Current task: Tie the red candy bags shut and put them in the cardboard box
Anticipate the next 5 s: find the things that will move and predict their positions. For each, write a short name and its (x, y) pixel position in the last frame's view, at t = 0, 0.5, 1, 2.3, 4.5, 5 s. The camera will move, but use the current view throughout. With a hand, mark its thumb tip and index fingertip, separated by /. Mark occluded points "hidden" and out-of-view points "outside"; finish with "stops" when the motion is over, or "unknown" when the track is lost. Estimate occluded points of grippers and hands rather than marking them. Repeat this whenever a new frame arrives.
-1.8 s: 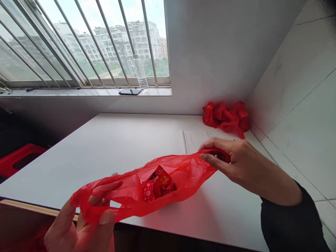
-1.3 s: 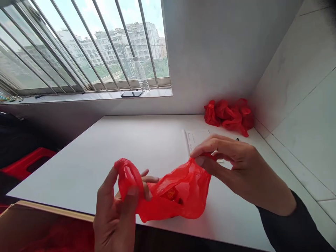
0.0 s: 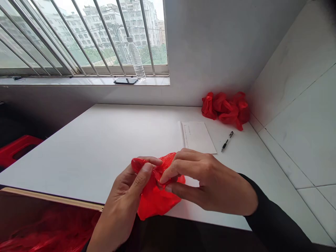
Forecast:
red plastic candy bag: (158, 193) (164, 194) (163, 195) (155, 183) (152, 195) (142, 202)
left hand: (150, 165)/(155, 167) (147, 177)/(150, 168) (141, 191)/(151, 174) (125, 187)/(124, 185) unknown
right hand: (168, 188)/(162, 186) (164, 166)/(152, 159) (168, 173)/(167, 175) (180, 155)/(169, 150) (175, 196)/(170, 198) (170, 200)/(165, 205)

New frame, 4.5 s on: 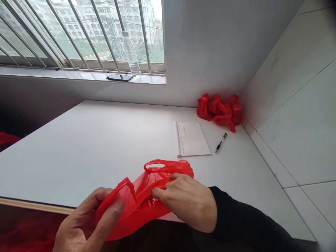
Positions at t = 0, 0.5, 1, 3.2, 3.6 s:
red plastic candy bag: (144, 200) (133, 208) (143, 196) (141, 200) hidden
right hand: (169, 199)/(164, 202) (164, 204)/(158, 210) (163, 206)/(156, 210) (161, 166)/(162, 172) unknown

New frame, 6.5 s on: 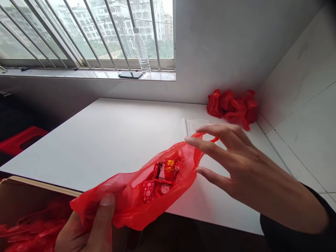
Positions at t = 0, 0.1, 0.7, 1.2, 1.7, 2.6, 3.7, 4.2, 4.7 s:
red plastic candy bag: hidden (151, 185) (164, 191) (167, 183) (172, 191) (167, 184) (165, 184) (179, 178) (104, 193)
right hand: (201, 163)/(187, 142) (205, 157)/(195, 142) (221, 149)/(214, 133) (227, 139)/(221, 139) (189, 177)/(168, 162) (177, 189)/(166, 162) (176, 156)/(179, 158) (177, 155)/(183, 158) (180, 163)/(180, 155)

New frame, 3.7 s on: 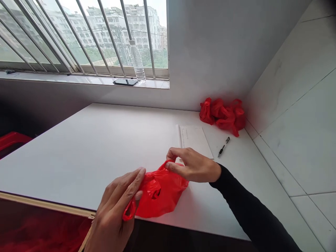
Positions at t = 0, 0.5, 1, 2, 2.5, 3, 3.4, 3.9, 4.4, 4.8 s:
red plastic candy bag: (159, 193) (165, 191) (65, 222) outside outside outside outside outside stops
red plastic candy bag: (207, 111) (207, 111) (207, 111) (207, 111) (207, 111) (207, 111) (207, 111) (207, 112) (161, 163) (147, 184)
left hand: (135, 199)/(142, 175) (155, 206)/(157, 180) outside unknown
right hand: (168, 163)/(171, 165) (169, 163)/(175, 165) (172, 171)/(173, 162) outside outside (132, 217)/(126, 215) (194, 116)/(196, 113) (200, 110)/(204, 109) (170, 168)/(166, 162) (141, 182)/(147, 181)

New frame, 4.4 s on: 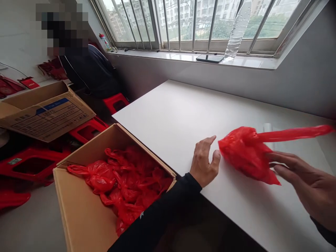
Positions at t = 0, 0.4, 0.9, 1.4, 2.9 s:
red plastic candy bag: (247, 153) (238, 168) (238, 165) (238, 175) (253, 175)
left hand: (217, 150)/(216, 136) (223, 163)/(223, 154) (231, 164)/(233, 159) (232, 178)/(237, 171) (205, 162)/(199, 159)
right hand: (277, 166)/(266, 156) (238, 164)/(238, 165) (259, 174)/(263, 176) (252, 174)/(248, 173) (291, 166)/(290, 169)

